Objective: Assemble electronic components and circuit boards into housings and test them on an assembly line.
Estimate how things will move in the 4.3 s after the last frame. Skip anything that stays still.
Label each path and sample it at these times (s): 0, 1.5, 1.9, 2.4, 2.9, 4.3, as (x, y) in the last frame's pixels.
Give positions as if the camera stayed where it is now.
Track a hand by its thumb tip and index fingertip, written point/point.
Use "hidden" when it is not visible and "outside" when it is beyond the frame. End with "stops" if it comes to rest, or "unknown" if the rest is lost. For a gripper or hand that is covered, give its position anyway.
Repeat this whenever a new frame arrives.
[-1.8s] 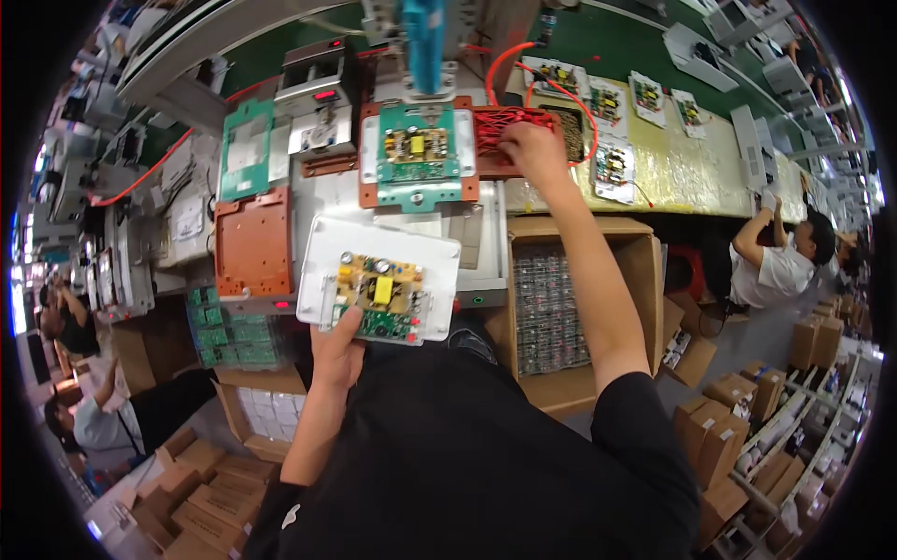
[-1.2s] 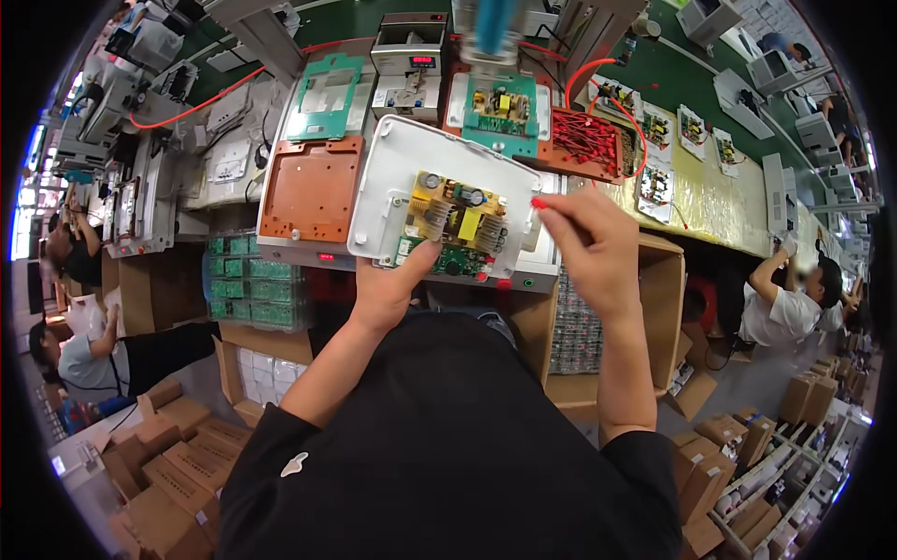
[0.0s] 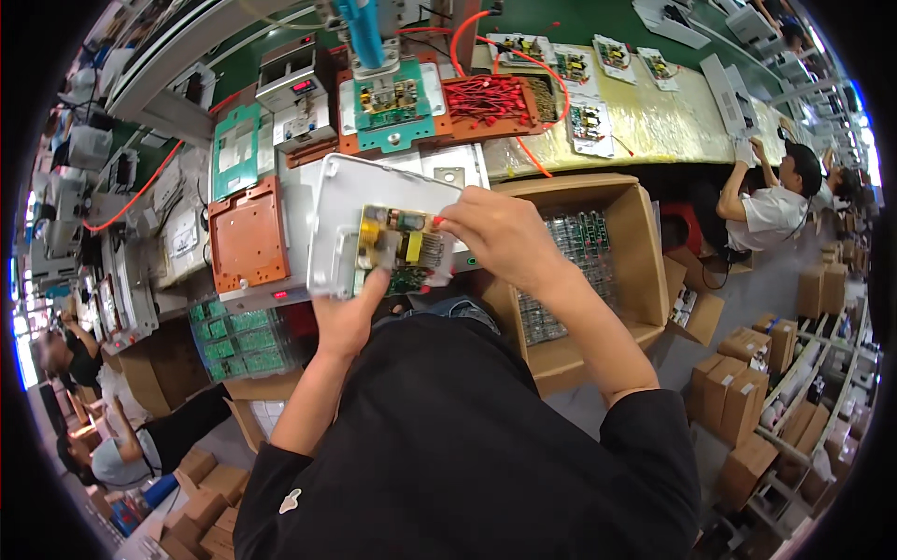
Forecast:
white plastic housing: hidden (215, 209) (202, 245) (248, 231) (209, 252) (246, 214)
left hand: (381, 272)/(364, 239) (265, 232)/(240, 214) (210, 279)/(205, 263) (241, 281)/(253, 250) (187, 302)/(199, 267) (340, 227)/(338, 214)
right hand: (454, 228)/(452, 217) (682, 272)/(678, 271) (642, 302)/(640, 298) (625, 294)/(624, 287) (592, 256)/(594, 258) (396, 218)/(388, 208)

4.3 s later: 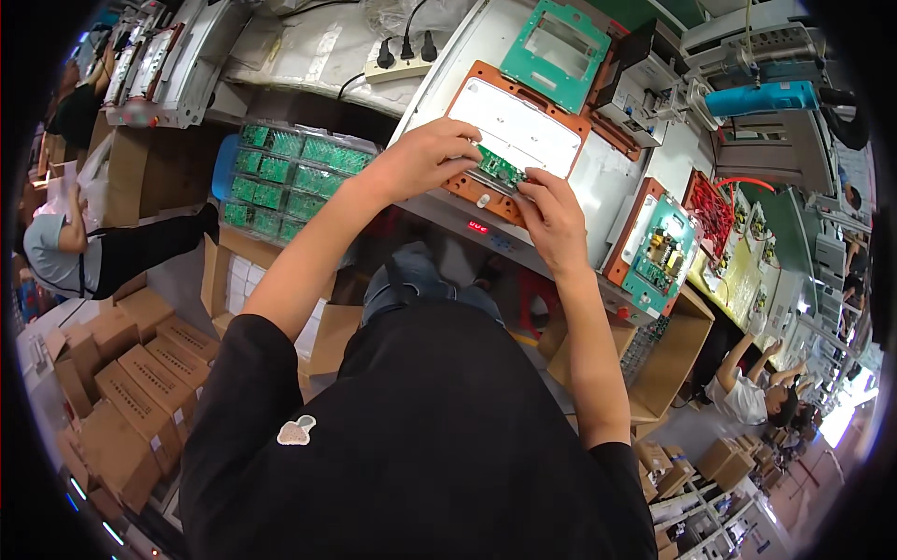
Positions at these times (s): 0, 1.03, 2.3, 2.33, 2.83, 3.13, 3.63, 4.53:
narrow green circuit board: (500, 169) (455, 140) stops
yellow power supply board: hidden hidden (282, 164) (277, 163) (246, 199) (371, 163) (465, 133) (528, 56)
green hinged fixture lid: (558, 52) (568, 24) (459, 106) stops
left hand: (468, 166)/(477, 153) (497, 186)/(487, 179) (306, 166)/(295, 172) (301, 164)/(295, 169) (408, 292)/(423, 267) (432, 238)/(431, 230) (465, 119)/(480, 92) (386, 210)/(373, 155)
right hand: (522, 198)/(524, 186) (619, 11)/outside (567, 303)/(547, 297) (563, 301)/(543, 294) (464, 291)/(413, 249) (475, 257)/(465, 209) (495, 202)/(511, 182) (543, 271)/(552, 253)

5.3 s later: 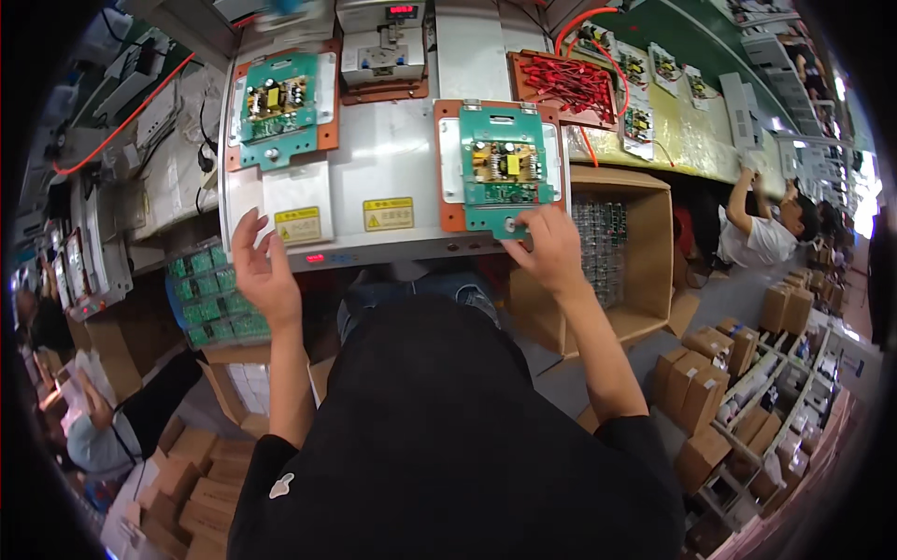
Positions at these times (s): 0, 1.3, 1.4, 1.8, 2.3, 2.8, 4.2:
white housing with circuit boards: (500, 161) (480, 217) (481, 221) (471, 221) (468, 196) (485, 192) (457, 214)
green hinged fixture lid: (503, 169) (504, 48) stops
short wire with red connectors: hidden hidden hidden (507, 79) (589, 42) (503, 174) (495, 180)
left hand: (275, 237)/(254, 212) (422, 260)/(396, 220) (417, 260)/(394, 221) (423, 257)/(394, 223) (436, 226)/(406, 191) (462, 237)/(430, 205) (475, 255)/(448, 217)
right hand: (511, 237)/(528, 221) (478, 147)/(474, 136) (512, 107)/(510, 99) (513, 97)/(507, 91) (588, 55)/(579, 43) (520, 176)/(512, 167) (513, 191)/(510, 176)

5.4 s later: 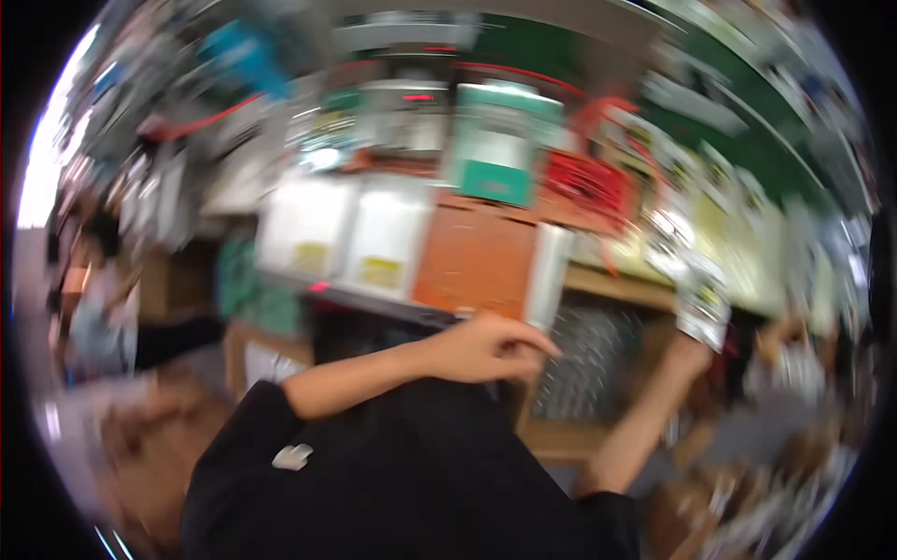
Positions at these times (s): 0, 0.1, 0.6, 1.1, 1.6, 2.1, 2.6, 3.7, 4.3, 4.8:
white housing with circuit boards: (704, 300) (739, 283) hidden hidden hidden (754, 229) stops
white plastic housing: hidden hidden (258, 100) (282, 111) (297, 240) (478, 242) (443, 229) (489, 239) (481, 232) (481, 232)
narrow green circuit board: hidden hidden hidden hidden hidden hidden hidden (594, 265) (509, 247) (501, 262)
left hand: (530, 366)/(550, 351) (525, 358)/(543, 346) (288, 156)/(284, 140) (286, 130)/(289, 117) (323, 292)/(326, 279) (478, 279)/(498, 266) (413, 260)/(429, 237) (513, 244)/(535, 229) (485, 239)/(494, 224) (485, 265)/(486, 249)
right hand: (712, 321)/(711, 300) (740, 305)/(732, 292) (680, 352)/(678, 364) (658, 454)/(651, 453) (582, 404)/(577, 397) (517, 389)/(514, 377) (606, 350)/(607, 346) (631, 279)/(624, 264) (549, 230)/(541, 228) (568, 212)/(573, 203)

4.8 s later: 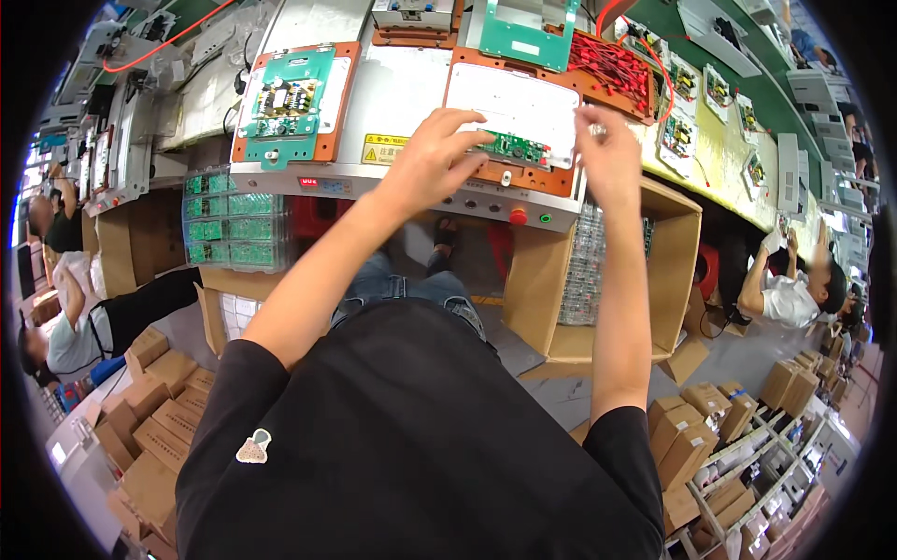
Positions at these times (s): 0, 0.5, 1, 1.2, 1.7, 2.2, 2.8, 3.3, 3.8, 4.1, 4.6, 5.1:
narrow green circuit board: (514, 148) (490, 139) stops
yellow power supply board: hidden hidden hidden hidden hidden hidden (253, 226) (230, 215) (230, 166) (460, 94) (473, 102) (474, 30)
green hinged fixture lid: (528, 28) (536, 13) (509, 119) (528, 121) (515, 113) (472, 39) stops
left hand: (484, 162)/(488, 145) (506, 201)/(504, 185) (506, 190)/(505, 172) (539, 189)/(537, 182) (568, 191)/(570, 184) (275, 193)/(262, 188) (290, 228)/(276, 227) (242, 209)/(264, 206) (459, 158)/(450, 218) (454, 103)/(455, 98) (446, 154)/(453, 135) (408, 200)/(399, 176)
right hand: (573, 115)/(576, 109) (586, 13)/outside (536, 220)/(522, 192) (582, 226)/(572, 200) (554, 224)/(536, 215) (486, 190)/(468, 195) (483, 211)/(460, 218) (413, 202)/(382, 201) (423, 250)/(396, 207) (500, 179)/(499, 144) (490, 157)/(490, 131) (580, 171)/(583, 153)

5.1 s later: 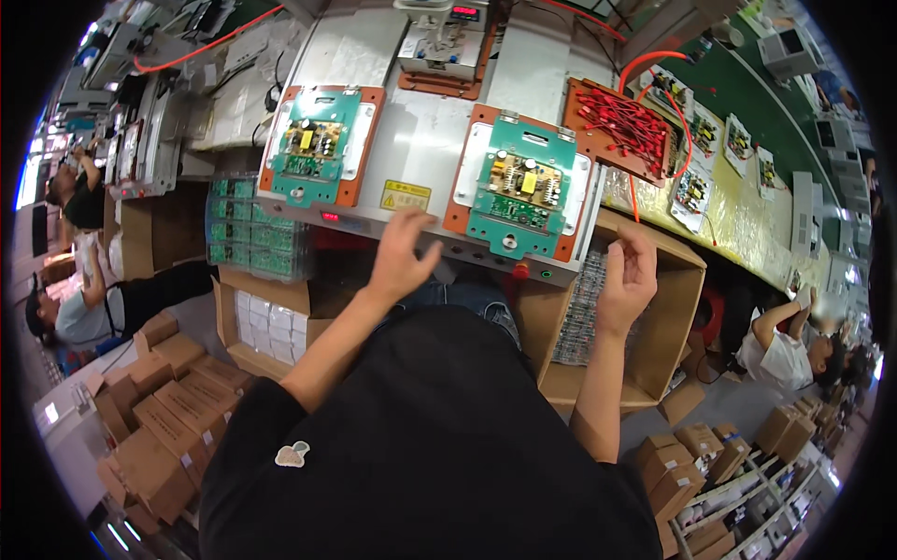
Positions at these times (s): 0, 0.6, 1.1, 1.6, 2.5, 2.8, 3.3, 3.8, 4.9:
white plastic housing: (318, 139) (318, 139) (318, 139) (408, 155) (435, 221) (522, 276) (516, 248) (413, 237) (442, 165)
narrow green circuit board: (307, 167) (307, 167) (307, 167) (396, 175) (405, 258) (495, 318) (494, 296) (401, 273) (440, 217)
yellow power supply board: (313, 139) (313, 139) (313, 139) (407, 145) (432, 231) (526, 292) (520, 263) (411, 243) (449, 176)
green hinged fixture lid: (314, 146) (314, 146) (314, 146) (361, 8) (341, 52) stops
short wire with red connectors: hidden hidden hidden hidden hidden hidden hidden (625, 134) (686, 70)
left hand: (438, 241)/(432, 216) (459, 218)/(451, 196) (405, 204)/(394, 182) (428, 30)/(429, 6) (399, 296)/(385, 293) (448, 292)/(467, 276) (473, 210)/(491, 198) (365, 236)/(383, 220) (387, 187)/(401, 168)
right hand: (615, 244)/(621, 225) (630, 234)/(631, 217) (546, 218)/(535, 211) (484, 119)/(475, 105) (491, 183)/(490, 175) (576, 236)/(577, 223) (566, 242)/(577, 222) (624, 137)/(627, 133) (673, 81)/(678, 72)

